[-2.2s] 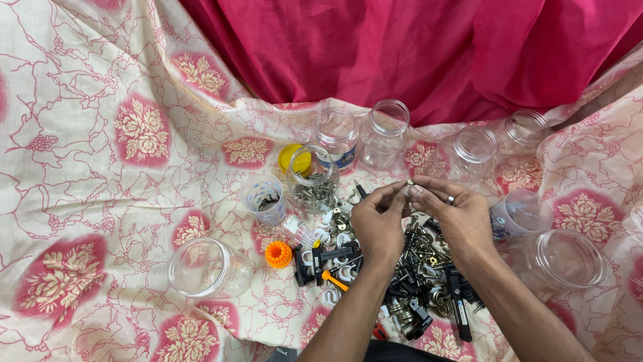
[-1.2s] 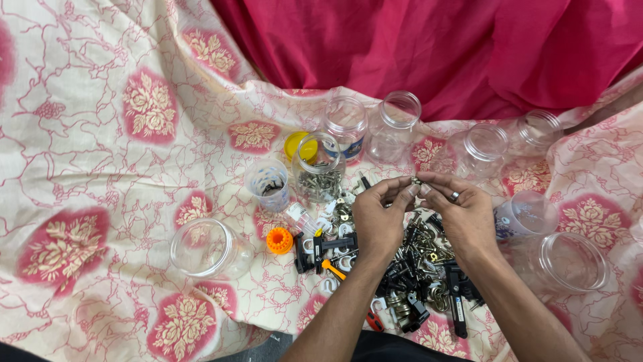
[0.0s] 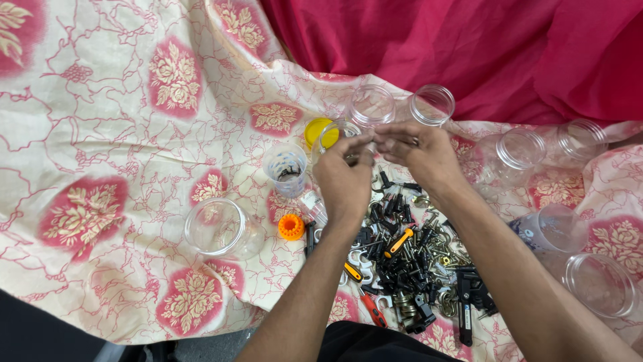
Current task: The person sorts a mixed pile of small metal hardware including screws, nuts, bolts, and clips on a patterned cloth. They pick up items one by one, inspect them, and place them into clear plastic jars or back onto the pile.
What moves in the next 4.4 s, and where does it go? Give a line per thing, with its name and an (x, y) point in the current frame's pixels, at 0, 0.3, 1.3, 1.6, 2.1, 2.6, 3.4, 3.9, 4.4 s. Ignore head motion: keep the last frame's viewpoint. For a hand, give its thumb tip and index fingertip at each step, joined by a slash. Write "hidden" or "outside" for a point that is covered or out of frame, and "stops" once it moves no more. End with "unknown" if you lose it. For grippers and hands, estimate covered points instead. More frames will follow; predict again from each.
left hand: (371, 150)/(369, 137) (419, 215)/(419, 205) (411, 242)/(410, 237) (409, 245)/(413, 237) (409, 245)/(416, 238) (417, 238)/(419, 236) (418, 243)/(432, 239) (414, 243)/(420, 238) (415, 241)/(416, 234)
right hand: (388, 146)/(379, 133) (427, 221)/(418, 201) (445, 250)/(444, 234) (447, 247)/(432, 219) (451, 250)/(439, 225) (450, 244)/(446, 236) (455, 235)/(455, 226) (457, 231)/(459, 224) (470, 227)/(467, 222)

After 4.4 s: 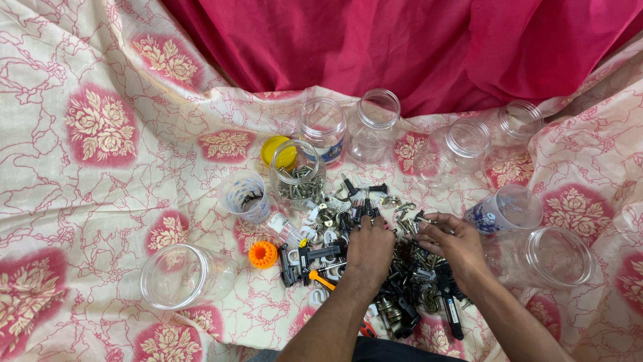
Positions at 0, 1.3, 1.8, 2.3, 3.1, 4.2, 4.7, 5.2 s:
small silver screw: (419, 227) (412, 228) (407, 227) (405, 223) (406, 212) (394, 168) stops
small silver screw: hidden hidden (398, 226) (396, 218) (397, 211) (380, 171) stops
left hand: (379, 247)/(378, 240) (391, 254)/(381, 241) (400, 231)/(397, 220) (397, 216)/(396, 226) (401, 217)/(398, 208) (379, 174)/(379, 159) (378, 182)/(384, 160) (380, 185)/(378, 165)
right hand: (427, 225)/(425, 220) (415, 230)/(410, 227) (415, 226)/(406, 225) (407, 226)/(401, 220) (410, 219)/(404, 206) (397, 178)/(404, 155) (397, 177)/(402, 157) (395, 186)/(398, 163)

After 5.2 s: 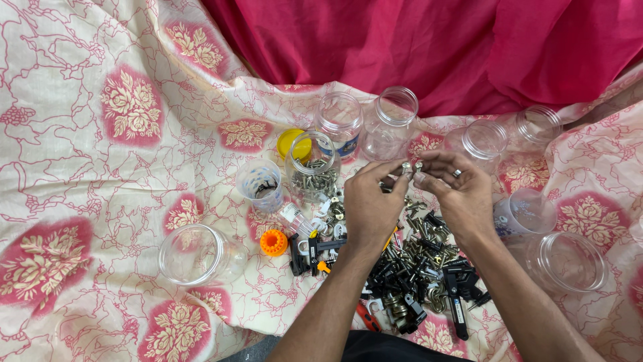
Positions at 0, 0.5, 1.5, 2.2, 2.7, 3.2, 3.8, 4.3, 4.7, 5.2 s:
small silver screw: (419, 166) (362, 171) hidden hidden hidden hidden hidden hidden hidden hidden
small silver screw: (406, 167) (337, 166) hidden hidden hidden hidden hidden hidden hidden hidden
small bunch of silver screws: hidden hidden hidden hidden (421, 207) (421, 211) (421, 218) (414, 211) (401, 219) (396, 230)
left hand: (406, 177)/(404, 157) (342, 177)/(332, 156) (410, 227)/(410, 213) (389, 245)/(392, 236) (394, 239)/(398, 230) (399, 240)/(399, 230) (419, 227)/(419, 219) (410, 212)/(406, 212) (391, 213)/(392, 214) (394, 223)/(393, 226)
right hand: (419, 179)/(423, 157) (367, 177)/(364, 163) (422, 237)/(413, 220) (423, 238)/(416, 229) (428, 222)/(422, 214) (421, 235)/(412, 226) (425, 218)/(421, 210) (424, 215)/(419, 209) (412, 226)/(405, 217) (418, 222)/(405, 206)

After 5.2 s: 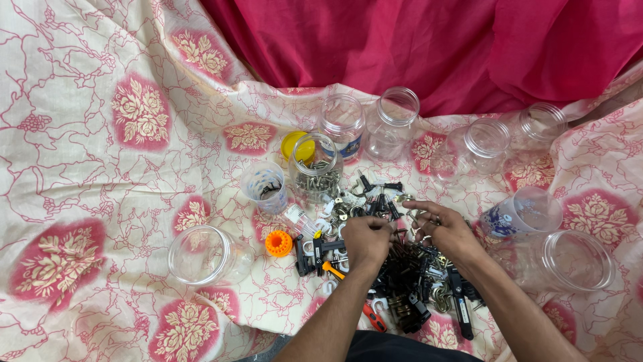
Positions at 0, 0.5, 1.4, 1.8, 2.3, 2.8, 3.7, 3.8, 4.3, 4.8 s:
small bunch of silver screws: (396, 230) (408, 231) (402, 228) (394, 227) (402, 226) (409, 214) (398, 211) (400, 210) (406, 216) (404, 217)
left hand: (394, 223)/(393, 226) (404, 233)/(401, 232) (401, 232)/(397, 227) (395, 227)/(394, 221) (402, 230)/(399, 222) (407, 217)/(402, 214) (393, 215)/(388, 212) (397, 213)/(393, 210) (408, 221)/(407, 221) (406, 223)/(400, 221)
right hand: (418, 222)/(405, 206) (408, 219)/(403, 223) (408, 218)/(403, 220) (407, 233)/(405, 224) (416, 224)/(417, 224) (421, 216)/(411, 215) (417, 226)/(415, 205) stops

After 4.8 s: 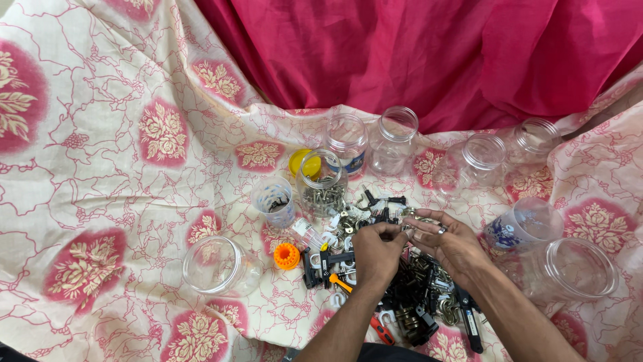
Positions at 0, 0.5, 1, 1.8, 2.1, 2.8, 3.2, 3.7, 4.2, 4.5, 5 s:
small bunch of silver screws: (406, 227) (409, 228) (411, 230) (410, 232) (405, 233) (405, 230) (402, 232) (402, 234) (396, 222) (374, 202) (317, 167)
left hand: (408, 232)/(402, 231) (409, 232)/(406, 233) (411, 232)/(409, 234) (413, 235)/(401, 235) (407, 234)/(399, 235) (406, 234)/(397, 233) (400, 235)/(397, 232) (400, 239)/(397, 233) (394, 228)/(389, 224) (370, 210)/(369, 202) (319, 175)/(311, 165)
right hand: (421, 234)/(418, 214) (424, 232)/(421, 215) (419, 233)/(417, 215) (418, 232)/(406, 223) (416, 224)/(403, 221) (417, 227)/(406, 222) (415, 235)/(404, 231) (415, 234)/(406, 231) (408, 225)/(405, 219) (383, 206)/(380, 194) (328, 172)/(319, 161)

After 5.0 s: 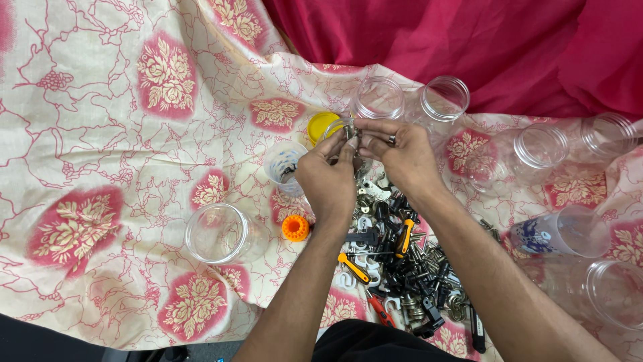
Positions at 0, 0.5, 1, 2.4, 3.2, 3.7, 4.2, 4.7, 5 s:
left hand: (353, 141)/(344, 128) (400, 160)/(400, 146) (417, 201)/(420, 197) (429, 222)/(423, 216) (443, 230)/(444, 218) (441, 219)/(443, 209) (432, 214)/(432, 211) (437, 228)/(432, 222) (439, 232)/(432, 230)
right hand: (363, 139)/(353, 124) (421, 172)/(412, 159) (453, 253)/(452, 223) (451, 255)/(441, 242) (449, 227)/(447, 214) (450, 218)/(445, 214) (451, 224)/(444, 220) (449, 244)/(448, 234) (446, 246)/(449, 237)

